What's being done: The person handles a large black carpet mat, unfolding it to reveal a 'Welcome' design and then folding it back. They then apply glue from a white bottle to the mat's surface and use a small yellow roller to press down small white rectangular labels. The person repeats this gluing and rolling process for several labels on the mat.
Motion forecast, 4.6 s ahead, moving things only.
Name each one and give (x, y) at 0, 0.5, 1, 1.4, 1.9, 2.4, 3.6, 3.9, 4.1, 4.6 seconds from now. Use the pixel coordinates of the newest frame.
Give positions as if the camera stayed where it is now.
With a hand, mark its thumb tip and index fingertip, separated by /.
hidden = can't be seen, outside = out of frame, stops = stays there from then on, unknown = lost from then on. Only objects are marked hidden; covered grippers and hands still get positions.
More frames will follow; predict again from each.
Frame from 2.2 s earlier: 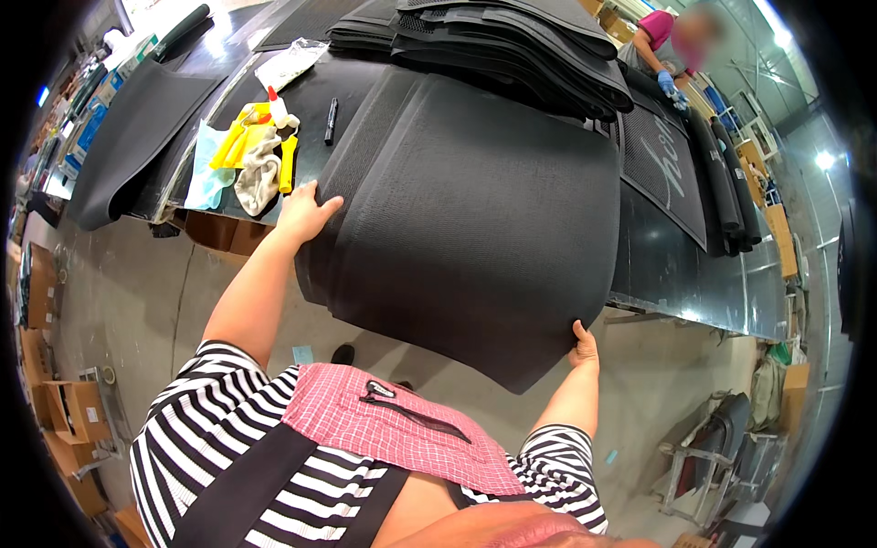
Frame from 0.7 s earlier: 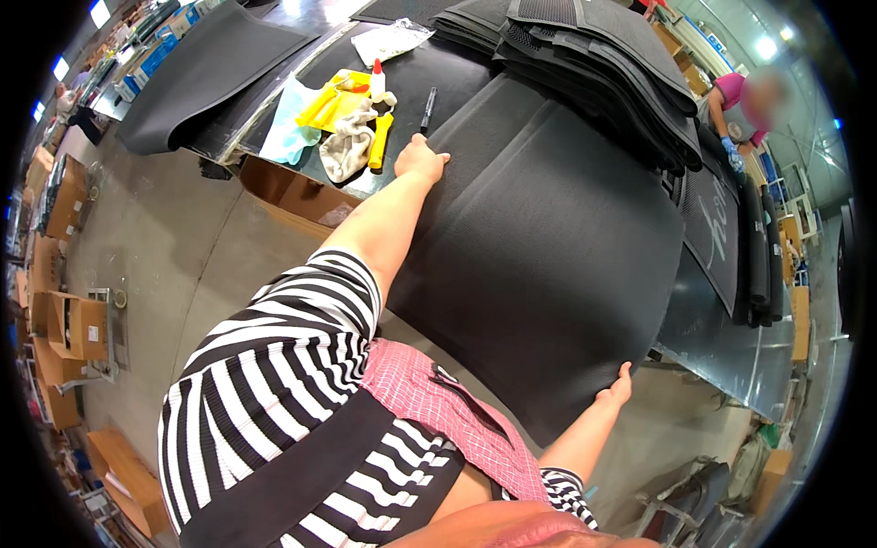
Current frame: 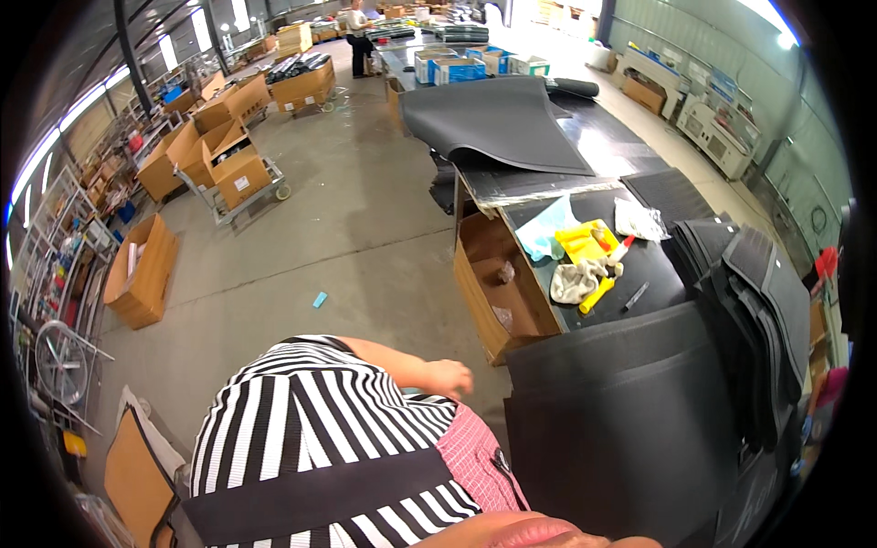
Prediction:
left hand: (454, 400)/(468, 393) (409, 352)/(419, 342) (346, 282)/(345, 274) (338, 291)/(336, 289) (345, 277)/(341, 278) (347, 253)/(343, 251) (356, 255)/(354, 255) (359, 257)/(358, 258) (365, 248)/(365, 247) (403, 164)/(407, 140)
right hand: (611, 547)/outside (616, 465)/(619, 465) (475, 280)/(476, 276) (500, 182)/(503, 191) (499, 165)/(493, 171) (490, 174)/(490, 176) (489, 174)/(487, 176) (489, 173)/(488, 176) (484, 171)/(483, 174) (491, 167)/(494, 168)

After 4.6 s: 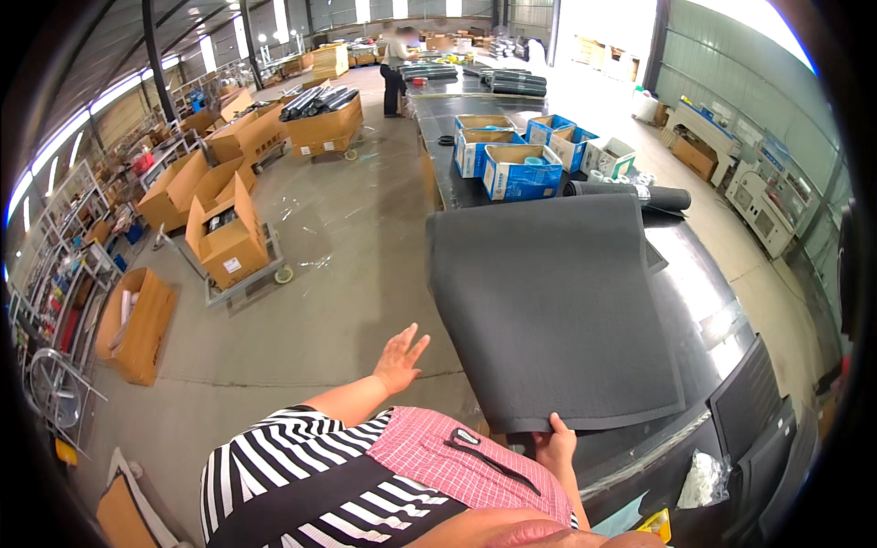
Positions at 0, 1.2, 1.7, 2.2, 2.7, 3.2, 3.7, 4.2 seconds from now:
large black welcome mat: (551, 308) (524, 242) (546, 244) (579, 322) (578, 335) (575, 351) (573, 337) (557, 317)
left hand: (420, 371)/(429, 338) (429, 206)/(450, 217) (440, 190)/(459, 195) (464, 247)/(470, 241) (510, 205)/(519, 187) (451, 242)/(466, 231) (447, 251)/(468, 239) (459, 203)/(467, 217)
right hand: (554, 414)/(556, 407) (558, 324)/(563, 332) (630, 278)/(623, 288) (671, 470)/(663, 466) (644, 495)/(639, 492) (634, 499)/(635, 492) (633, 474)/(635, 466) (558, 428)/(577, 432)

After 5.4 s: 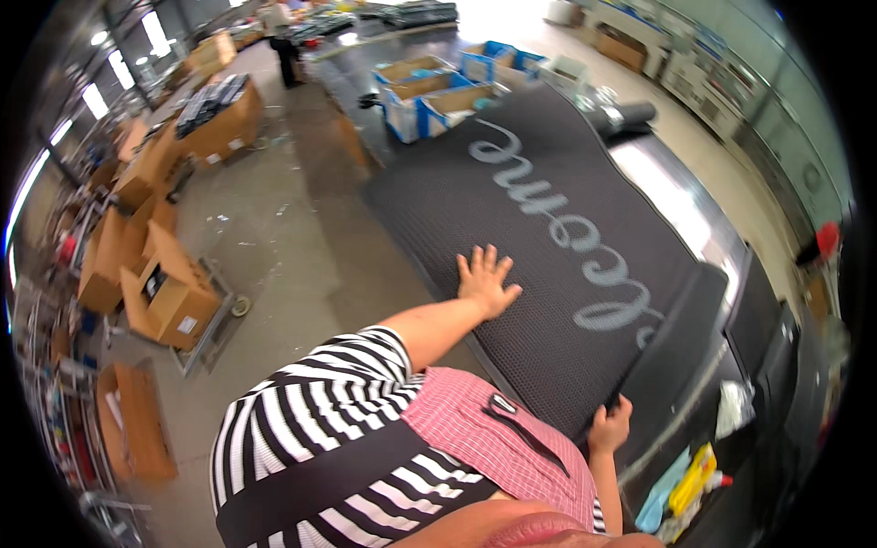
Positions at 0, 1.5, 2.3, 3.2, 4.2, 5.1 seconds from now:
large black welcome mat: (555, 253) (596, 310) (566, 261) (568, 260) (550, 240) (582, 311)
right hand: (604, 409)/(621, 396) (802, 443)/(807, 418) (801, 345)/(810, 323) (805, 292)/(783, 274) (619, 335)/(621, 323) (672, 480)/(679, 466)

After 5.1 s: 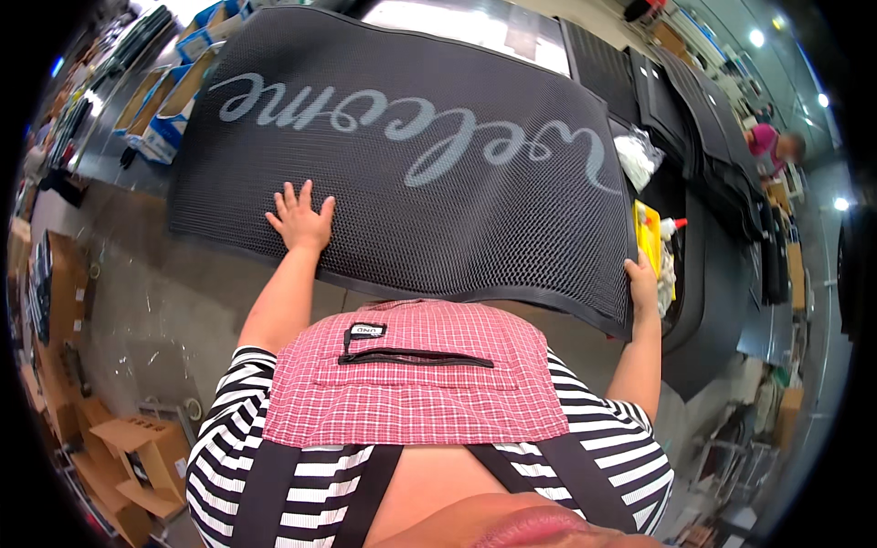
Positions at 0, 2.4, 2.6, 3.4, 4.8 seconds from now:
large black welcome mat: (411, 171) (443, 67) (842, 294) outside outside

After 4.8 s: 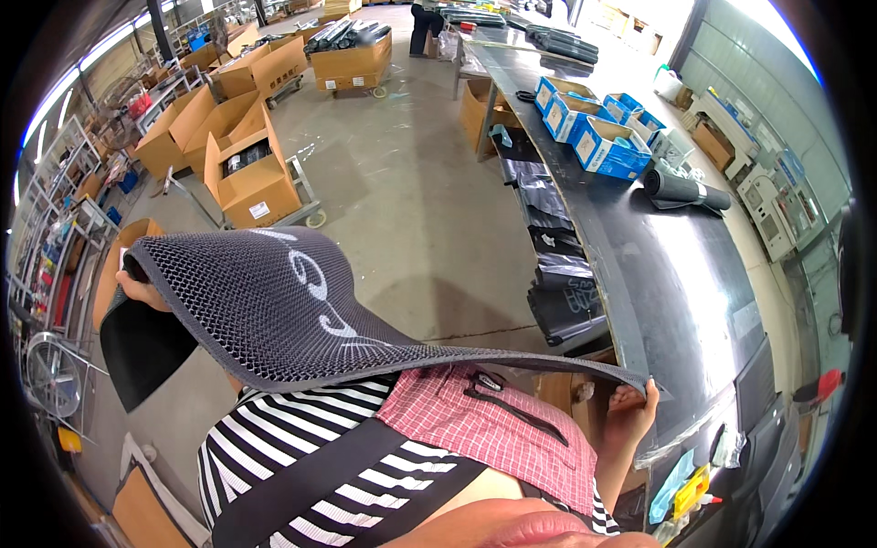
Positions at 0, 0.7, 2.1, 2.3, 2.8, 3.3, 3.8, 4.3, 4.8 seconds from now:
large black welcome mat: (308, 315) (272, 287) (291, 334) (287, 340) (283, 344) (287, 346) (289, 347) (284, 349) (265, 334)
left hand: (120, 274)/(133, 241) (123, 274)/(124, 267) (104, 337)/(121, 310) (102, 348)/(119, 314) (102, 350)/(119, 317) (104, 344)/(122, 309) stops
right hand: (654, 381)/(643, 381) (636, 353)/(616, 361) (633, 346)/(614, 355) (634, 341)/(616, 349) (635, 345)/(618, 351) (639, 354)/(622, 361) (642, 349)/(626, 355) (660, 337)/(649, 340) (660, 350)/(646, 348)

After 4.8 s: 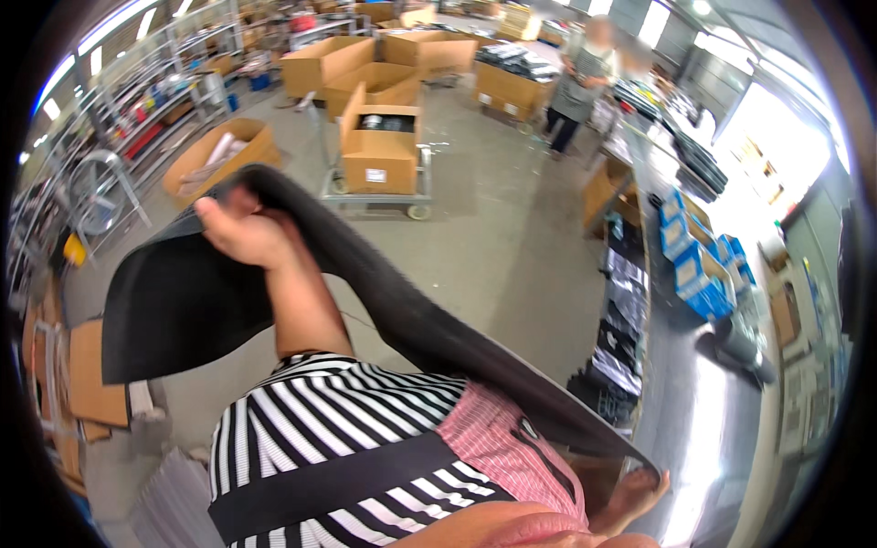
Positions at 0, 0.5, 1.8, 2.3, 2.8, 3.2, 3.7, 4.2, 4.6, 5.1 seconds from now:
large black welcome mat: (377, 295) (358, 280) hidden (695, 492) (709, 455) (695, 434) (678, 442) (690, 420) (690, 417) (689, 503)
left hand: (198, 208)/(239, 191) (195, 214)/(234, 193) (736, 338)/(736, 326) (661, 389)/(649, 387) (647, 403)/(636, 405) (635, 418)/(627, 423) (672, 395)/(672, 373) (683, 345)/(683, 327) (681, 345)/(677, 330) (672, 420)/(676, 414)

